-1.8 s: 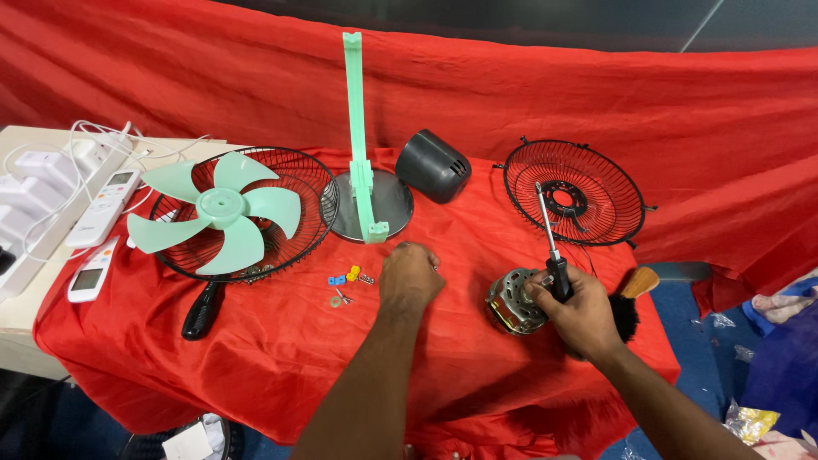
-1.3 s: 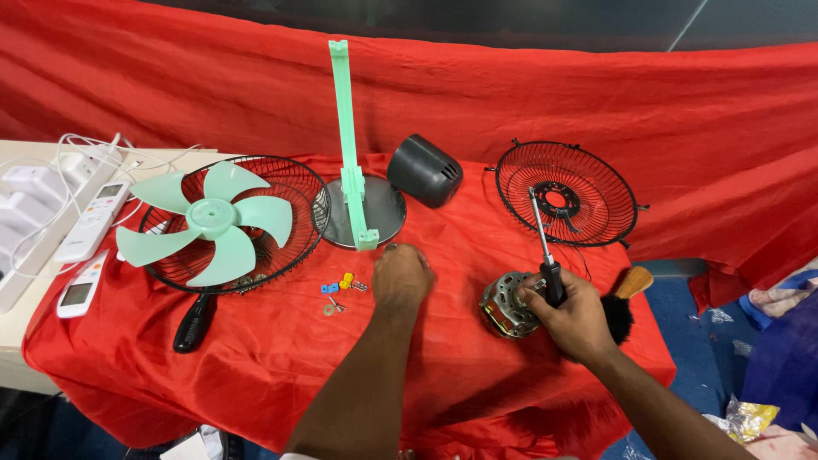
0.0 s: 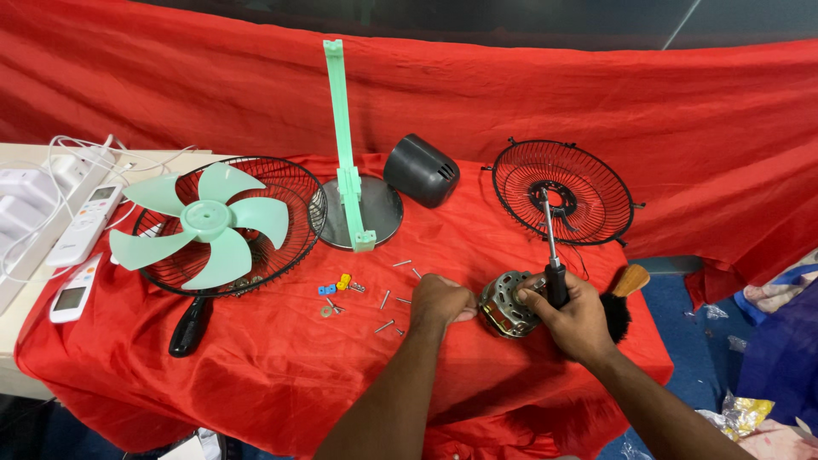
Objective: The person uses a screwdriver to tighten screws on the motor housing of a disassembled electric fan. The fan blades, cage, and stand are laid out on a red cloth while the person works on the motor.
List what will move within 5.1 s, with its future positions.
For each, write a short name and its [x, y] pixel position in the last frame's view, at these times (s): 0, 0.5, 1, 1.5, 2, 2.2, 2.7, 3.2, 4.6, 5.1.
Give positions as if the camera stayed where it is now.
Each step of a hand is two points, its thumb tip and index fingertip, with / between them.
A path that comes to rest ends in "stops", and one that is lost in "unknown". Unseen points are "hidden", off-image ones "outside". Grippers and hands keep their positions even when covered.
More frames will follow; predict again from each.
black-handled screwdriver: [553, 259] [555, 260] [556, 261] [557, 261] [549, 255] [553, 240] [561, 231] [546, 235] [526, 243] [526, 240]
left hand: [471, 300]/[469, 297] [468, 304]/[471, 295] [468, 298]/[477, 296] [503, 316]/[477, 284] [510, 305]/[474, 292] [511, 307]/[486, 303] [509, 303]/[471, 284] [508, 303]/[477, 287] stops
right hand: [525, 295]/[526, 290] [525, 297]/[526, 291] [526, 296]/[527, 291] [526, 297]/[527, 292] [540, 303]/[532, 286] [559, 289]/[541, 258] [578, 221]/[603, 175] [558, 227]/[583, 156] [534, 226]/[546, 177] [542, 224]/[548, 165]

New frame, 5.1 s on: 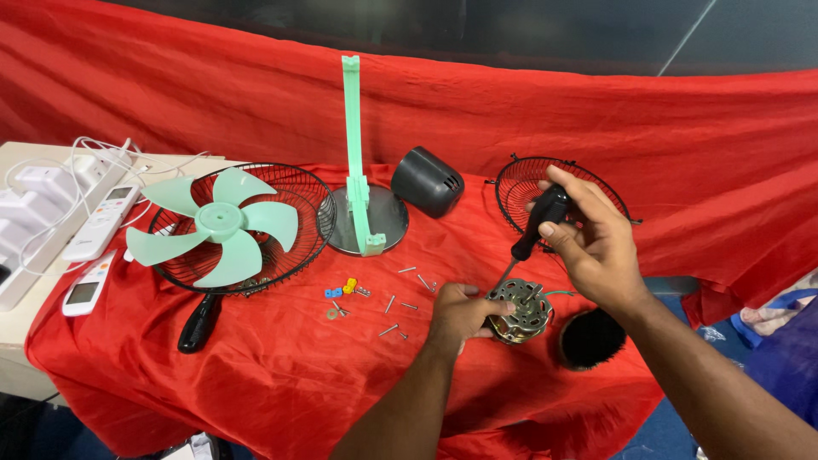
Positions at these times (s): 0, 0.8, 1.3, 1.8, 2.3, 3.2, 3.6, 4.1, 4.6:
black-handled screwdriver: [528, 241] [523, 242] [519, 247] [506, 240] [513, 237] [512, 237] [516, 238] stops
left hand: [509, 306]/[481, 293] [507, 306]/[500, 300] stops
right hand: [543, 227]/[549, 172] [548, 215]/[542, 176] [524, 216]/[530, 184] [515, 220]/[507, 179] [537, 207]/[519, 162] [531, 211]/[519, 166] [526, 201]/[526, 173] [539, 214]/[531, 167] [537, 209]/[532, 174]

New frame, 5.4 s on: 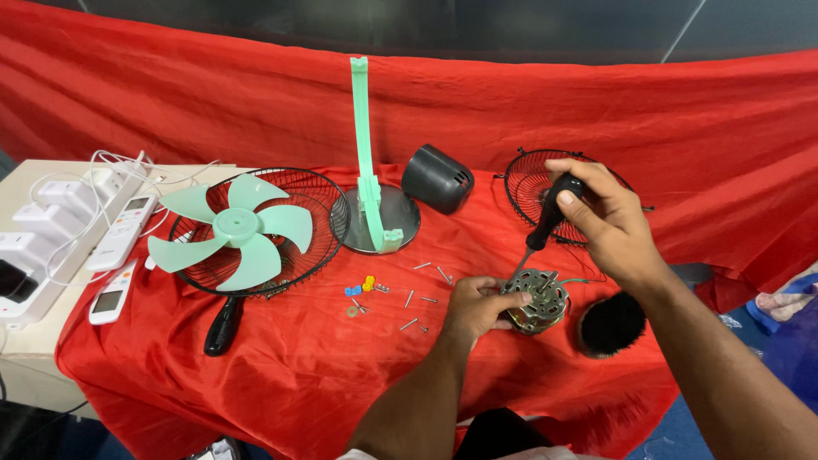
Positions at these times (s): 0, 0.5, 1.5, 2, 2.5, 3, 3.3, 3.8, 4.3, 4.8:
right hand: [559, 199]/[550, 167] [533, 224]/[538, 183] [558, 194]/[546, 173] [547, 200]/[549, 179] [552, 199]/[543, 167] [554, 199]/[539, 163] [536, 202]/[542, 170] [547, 202]/[533, 168] [529, 209]/[535, 178] [560, 198]/[549, 167]

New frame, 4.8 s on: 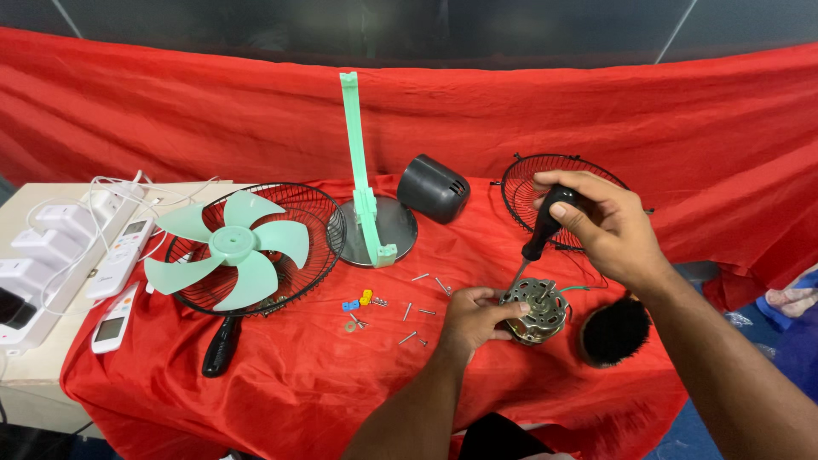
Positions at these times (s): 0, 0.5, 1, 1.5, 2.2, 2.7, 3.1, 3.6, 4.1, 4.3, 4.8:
right hand: [552, 208]/[540, 176] [549, 209]/[528, 174] [532, 227]/[525, 190] [540, 223]/[524, 175] [552, 215]/[538, 170] [542, 216]/[545, 182] [542, 217]/[533, 181] [547, 207]/[536, 177] [526, 228]/[530, 198] [545, 214]/[528, 185] [529, 231]/[533, 205]

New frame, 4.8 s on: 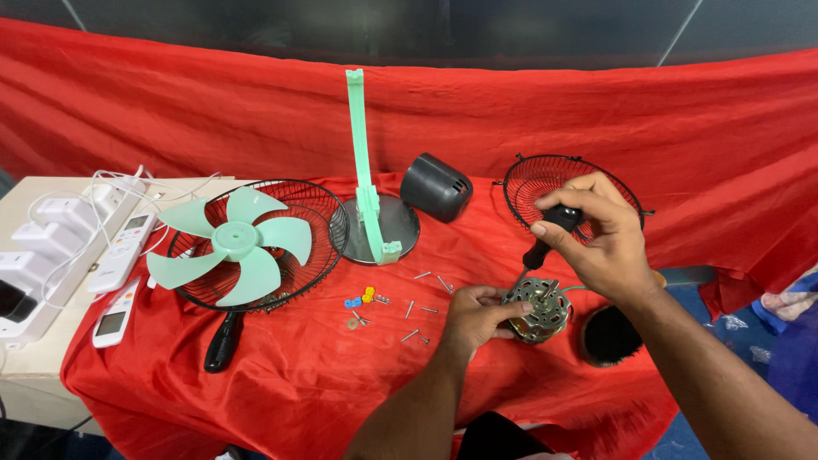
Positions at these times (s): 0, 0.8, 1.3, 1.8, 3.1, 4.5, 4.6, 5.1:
right hand: [536, 230]/[540, 204] [536, 227]/[538, 205] [553, 216]/[534, 193] [535, 224]/[541, 204] [543, 211]/[554, 177] [551, 217]/[541, 183] [547, 220]/[541, 189] [557, 213]/[536, 186]

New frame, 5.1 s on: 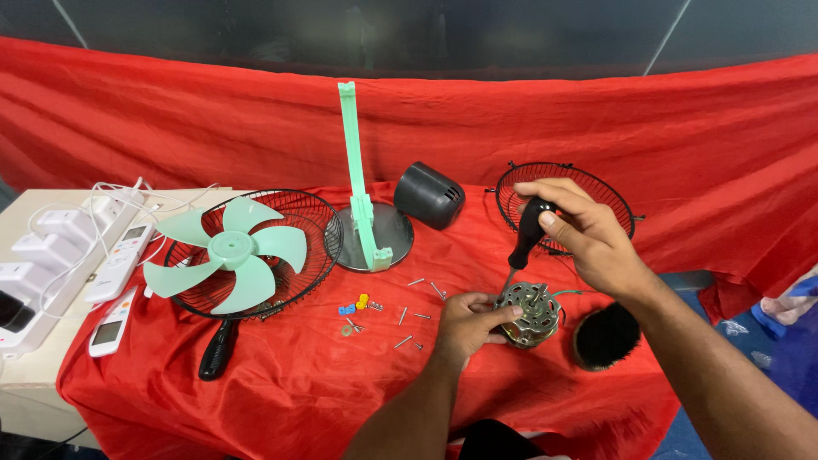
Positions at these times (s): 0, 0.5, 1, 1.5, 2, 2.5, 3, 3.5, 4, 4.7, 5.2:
right hand: [542, 219]/[520, 192] [521, 231]/[523, 205] [536, 232]/[519, 191] [521, 234]/[526, 204] [529, 226]/[525, 190] [542, 229]/[530, 187] [526, 233]/[532, 206] [523, 235]/[529, 196] [540, 227]/[530, 185] [533, 234]/[524, 191] [527, 225]/[528, 197]

